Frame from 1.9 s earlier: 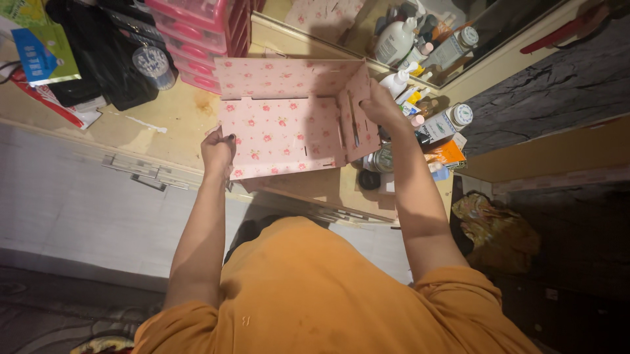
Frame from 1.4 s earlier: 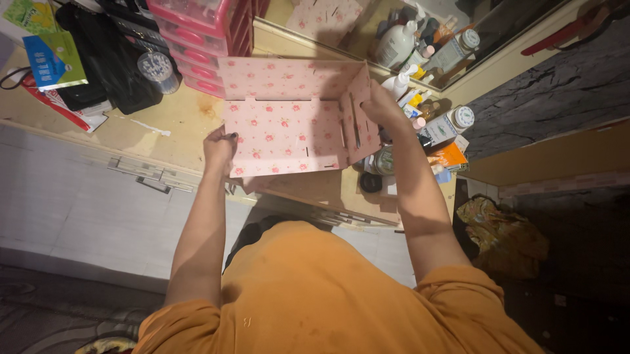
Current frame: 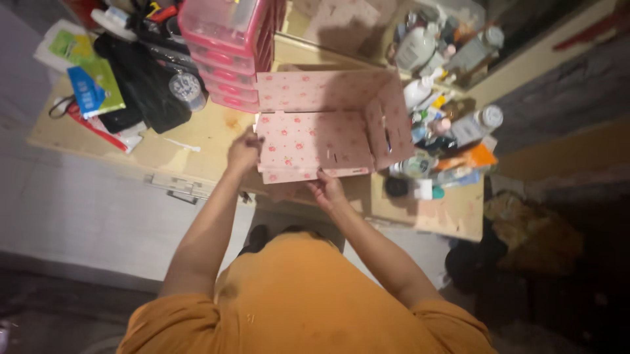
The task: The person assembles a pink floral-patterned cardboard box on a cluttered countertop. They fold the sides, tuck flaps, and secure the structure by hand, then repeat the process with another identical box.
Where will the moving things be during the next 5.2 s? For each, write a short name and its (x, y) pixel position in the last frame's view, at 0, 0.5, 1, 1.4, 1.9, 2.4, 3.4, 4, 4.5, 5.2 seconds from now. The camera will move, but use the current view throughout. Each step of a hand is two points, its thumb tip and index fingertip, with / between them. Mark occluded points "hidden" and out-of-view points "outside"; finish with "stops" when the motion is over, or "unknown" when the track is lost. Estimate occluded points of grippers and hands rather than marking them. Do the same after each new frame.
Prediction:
pink floral flat panel with tabs: (315, 145) (310, 156) stops
pink floral L-shaped box walls: (345, 98) (341, 107) (331, 102) (327, 98) (324, 101) (323, 102) (333, 103) (331, 102) (329, 96) (328, 94)
left hand: (257, 147)/(259, 136) (263, 116)/(254, 116) (260, 131)/(261, 122) (261, 134)/(260, 126) (258, 137)/(258, 130) (258, 143)/(257, 134) (259, 143)/(255, 125) (260, 145)/(252, 122) (258, 143)/(259, 135) (258, 146)/(259, 137)
right hand: (319, 170)/(317, 164) (320, 184)/(317, 177) (325, 182)/(320, 176) (324, 182)/(317, 180) (324, 185)/(323, 177) (326, 184)/(329, 177) (332, 185)/(336, 176) (332, 183)/(336, 174) (332, 181)/(334, 175) (334, 179)/(337, 176)

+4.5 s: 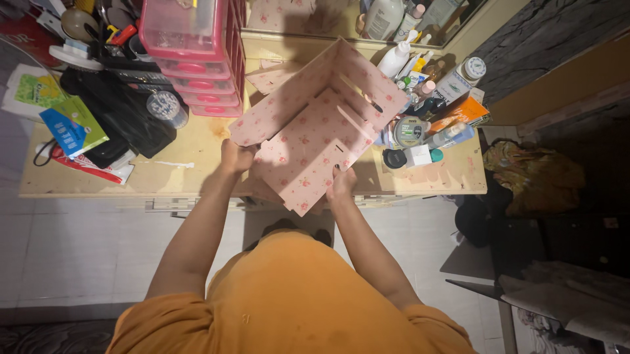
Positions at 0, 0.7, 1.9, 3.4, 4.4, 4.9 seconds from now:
pink floral flat panel with tabs: (313, 149) (313, 149) (315, 149) (321, 145) stops
pink floral L-shaped box walls: (319, 83) (318, 80) (324, 83) (327, 77) (328, 69) (336, 67)
left hand: (257, 144)/(256, 136) (257, 147)/(256, 138) (258, 146)/(260, 130) (261, 149)/(264, 144) (347, 44)/(352, 22) (346, 33)/(352, 26)
right hand: (337, 168)/(338, 161) (339, 165)/(341, 161) (341, 163)/(344, 160) (346, 161)/(350, 157) (353, 155)/(358, 152) (350, 153)/(347, 149)

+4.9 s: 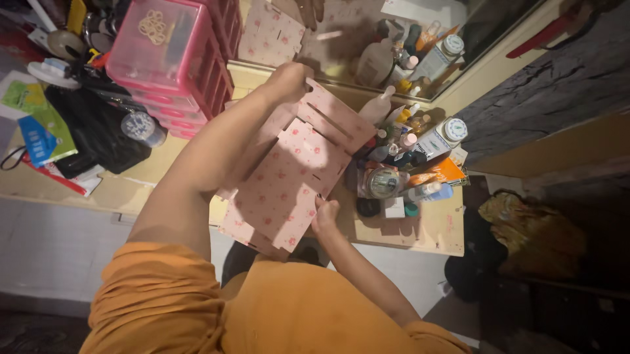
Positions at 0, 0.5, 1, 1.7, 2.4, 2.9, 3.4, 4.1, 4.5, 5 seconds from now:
pink floral flat panel with tabs: (290, 184) (293, 182) (287, 153) (239, 204) (250, 156) (263, 160) (276, 169) (274, 169) (277, 168) (253, 181)
pink floral L-shaped box walls: (295, 116) (272, 123) (238, 117) (226, 140) (194, 142) (215, 164) (231, 178) (233, 183) (237, 184) (241, 173)
left hand: (305, 86)/(312, 80) (281, 86)/(288, 77) (231, 75)/(236, 63) (153, 138)/(160, 125) (172, 107)/(171, 93) (190, 118)/(186, 116) (198, 146)/(196, 147) (199, 161)/(198, 149) (197, 160)/(199, 141) (203, 144)/(204, 145)
right hand: (316, 196)/(314, 191) (316, 188)/(320, 181) (318, 164)/(325, 145) (321, 153)/(310, 142) (294, 138)/(293, 130) (294, 124)/(292, 119) (284, 133)/(283, 132) (284, 137)/(284, 135) (286, 140)/(287, 135) (254, 156)/(246, 144)

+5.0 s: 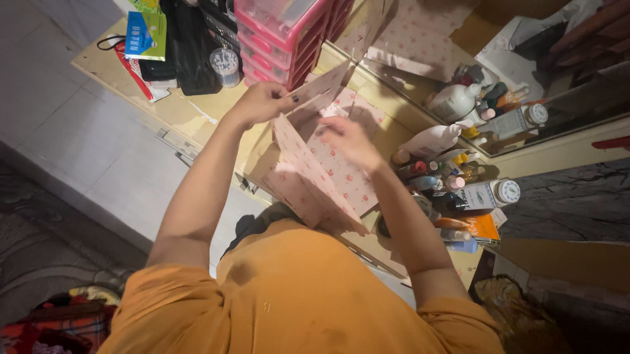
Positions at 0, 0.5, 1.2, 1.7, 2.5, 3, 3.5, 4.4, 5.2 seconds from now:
pink floral L-shaped box walls: (305, 148) (301, 152) (301, 148) (299, 150) (305, 152) (307, 138) (302, 135) (301, 132) (310, 146)
left hand: (288, 105)/(287, 106) (269, 114)/(272, 105) (270, 109)/(273, 103) (259, 146)/(261, 136) (275, 149)/(278, 152) (284, 173)/(288, 173) (300, 188)/(300, 189) (301, 193)/(299, 192) (266, 118)/(269, 115)
right hand: (326, 138)/(322, 124) (300, 148)/(300, 140) (300, 146)/(302, 140) (302, 142)/(296, 135) (306, 132)/(309, 125) (310, 119)/(310, 113) (302, 106)/(299, 98) (303, 108)/(299, 97) (308, 122)/(302, 115)

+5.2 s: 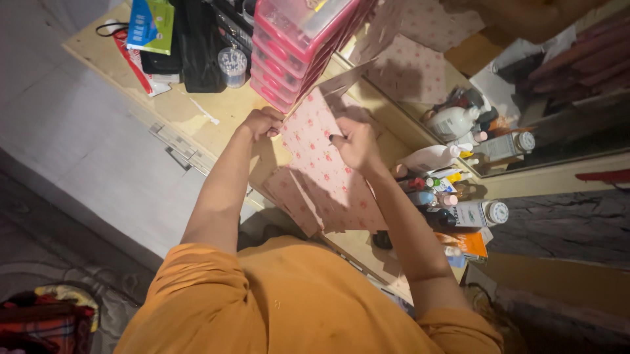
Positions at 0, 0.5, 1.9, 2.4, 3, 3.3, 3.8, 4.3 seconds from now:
pink floral L-shaped box walls: (327, 157) (321, 155) (315, 155) (317, 145) (320, 147) (318, 146) (313, 146) (312, 147)
left hand: (281, 124)/(284, 121) (282, 118)/(283, 119) (278, 120)/(280, 120) (262, 70)/(266, 73) outside (334, 61)/(330, 46) (299, 96)/(297, 93) (299, 90)/(293, 94)
right hand: (335, 137)/(329, 130) (324, 143)/(323, 134) (324, 142)/(325, 136) (322, 141)/(323, 135) (323, 143)/(320, 132) (318, 137)/(321, 133) (327, 170)/(324, 142) (332, 174)/(329, 157)

